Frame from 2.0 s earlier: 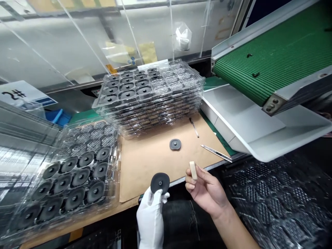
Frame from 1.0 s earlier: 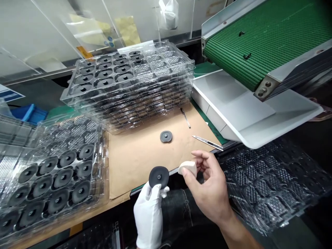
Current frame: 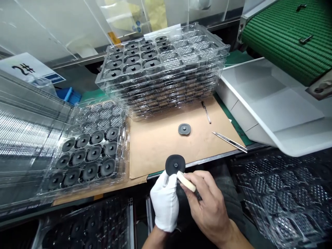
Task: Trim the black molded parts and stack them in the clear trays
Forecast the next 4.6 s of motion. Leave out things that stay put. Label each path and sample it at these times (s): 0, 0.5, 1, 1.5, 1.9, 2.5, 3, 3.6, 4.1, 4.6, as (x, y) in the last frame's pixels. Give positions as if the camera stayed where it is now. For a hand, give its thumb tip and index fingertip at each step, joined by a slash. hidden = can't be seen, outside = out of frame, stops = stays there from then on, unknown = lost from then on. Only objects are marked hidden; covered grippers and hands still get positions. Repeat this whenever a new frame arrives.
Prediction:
black oval molded part: (175, 165) (182, 171) (188, 182) (183, 169) (184, 169) (189, 176) (188, 177) (192, 191) (192, 194) (182, 171)
cream wedge-shaped pad: (186, 181) (207, 166) (209, 160) (190, 185) (197, 168) (199, 172) (203, 179) (206, 186) (197, 185) (193, 181)
left hand: (176, 172)/(176, 168) (180, 175)/(183, 174) (179, 180)/(185, 172) (181, 176)/(182, 173) (183, 176)/(185, 175) (186, 183)/(187, 176) (182, 180)/(185, 172) (182, 182)/(190, 183) (185, 182)/(192, 186) (171, 169)/(178, 167)
right hand: (188, 188)/(184, 177) (205, 171)/(202, 162) (210, 168)/(205, 160) (192, 192)/(188, 181) (200, 176)/(196, 166) (202, 176)/(197, 167) (205, 185)/(201, 177) (211, 187)/(201, 184) (210, 184)/(194, 185) (196, 188)/(190, 180)

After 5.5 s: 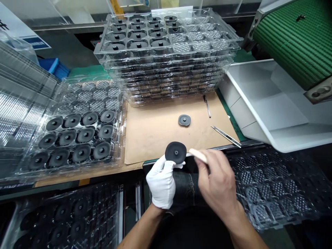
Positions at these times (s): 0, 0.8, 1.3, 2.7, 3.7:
black oval molded part: (176, 152) (180, 154) (184, 155) (188, 162) (187, 163)
cream wedge-shaped pad: (198, 155) (208, 144) (199, 158) (202, 159) (194, 165)
left hand: (172, 157)/(175, 156) (179, 159)/(182, 159) (183, 160)/(185, 158) (182, 164)/(186, 158) (182, 165)/(185, 158)
right hand: (200, 162)/(197, 153) (207, 152)/(204, 143) (200, 161)/(197, 151) (205, 162)/(198, 155) (199, 167)/(194, 161)

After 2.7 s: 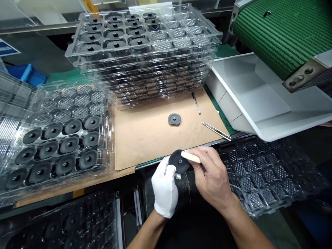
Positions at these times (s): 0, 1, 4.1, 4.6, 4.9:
black oval molded part: (180, 161) (178, 162) hidden (155, 30) (155, 30)
black oval molded part: (174, 120) (174, 120) (174, 120) (170, 119) (155, 152)
cream wedge-shaped pad: (191, 157) (184, 164) hidden (170, 106) (157, 131)
left hand: (173, 164)/(177, 158) (173, 166)/(176, 158) (148, 18)/(142, 19) (136, 110)/(141, 109) unknown
right hand: (194, 160)/(187, 154) (189, 165)/(184, 160) unknown

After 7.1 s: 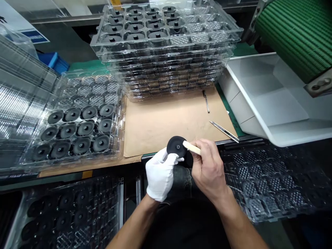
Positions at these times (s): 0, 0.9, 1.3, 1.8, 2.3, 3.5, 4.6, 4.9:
black oval molded part: (177, 147) (180, 151) (183, 158) (184, 165) (183, 164) (179, 139) (185, 149) (182, 143)
cream wedge-shaped pad: (192, 147) (197, 143) (197, 154) (198, 161) (192, 158) (192, 156) (195, 144) (198, 149)
left hand: (176, 152)/(178, 150) (178, 155)/(181, 155) (175, 155)/(182, 156) (177, 155)/(184, 159) (177, 152)/(183, 157) (178, 145)/(176, 143) (183, 153)/(185, 151) (180, 148)/(183, 150)
right hand: (195, 153)/(189, 145) (197, 149)/(194, 142) (201, 158)/(194, 153) (206, 164)/(194, 159) (202, 160)/(190, 157) (197, 160)/(190, 152) (202, 148)/(193, 140) (203, 154)/(195, 147)

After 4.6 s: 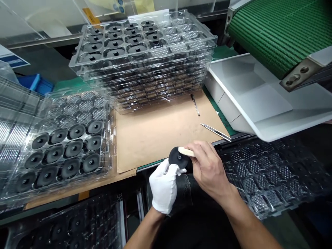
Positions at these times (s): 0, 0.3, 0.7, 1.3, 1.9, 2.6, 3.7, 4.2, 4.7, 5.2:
black oval molded part: (179, 158) (175, 152) (176, 152) (181, 168) (183, 172) (170, 153) (162, 151) (164, 153) (168, 160) (165, 164)
cream wedge-shaped pad: (187, 151) (189, 157) (189, 160) (180, 161) (178, 165) (179, 161) (184, 142) (176, 145) stops
left hand: (177, 162)/(179, 160) (173, 157)/(176, 159) (175, 158)/(178, 162) (177, 166)/(182, 162) (174, 165)/(182, 162) (161, 155)/(166, 151) (160, 157)/(166, 160) (163, 160)/(168, 166) (171, 170)/(171, 159) (171, 171)/(169, 161)
right hand: (194, 155)/(184, 148) (196, 161)/(186, 155) (194, 164)/(186, 157) (191, 160)/(180, 157) (188, 163)/(177, 164) (189, 163)/(181, 157) (185, 146)/(186, 140) (178, 165)/(180, 140) (170, 175)/(169, 148) (170, 176)/(166, 151)

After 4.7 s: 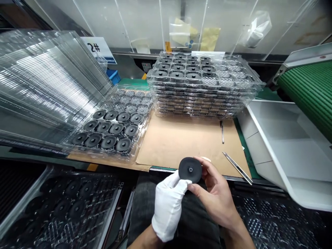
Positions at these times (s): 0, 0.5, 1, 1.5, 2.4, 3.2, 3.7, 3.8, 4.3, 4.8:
black oval molded part: (190, 170) (186, 172) (175, 160) (177, 165) (174, 163) (181, 167) (188, 167) (190, 169) (192, 175) (194, 175)
cream wedge-shaped pad: (205, 160) (205, 160) (203, 162) (185, 162) (199, 166) (198, 160) (201, 158) stops
left hand: (190, 180)/(192, 171) (190, 181)/(189, 172) (174, 165)/(178, 167) (176, 169)/(178, 164) (173, 168)/(177, 168) (181, 172)/(184, 171) (190, 174)/(192, 169) (191, 176)/(193, 171) (192, 182)/(190, 172) (174, 179)/(182, 173)
right hand: (189, 184)/(195, 160) (187, 185)/(191, 161) (199, 161)/(205, 159) (193, 170)/(185, 162) (199, 168)/(198, 162) (200, 162)/(202, 155) (186, 181)/(193, 158) (186, 182)/(192, 159) (188, 188)/(195, 165) (193, 187)/(197, 166)

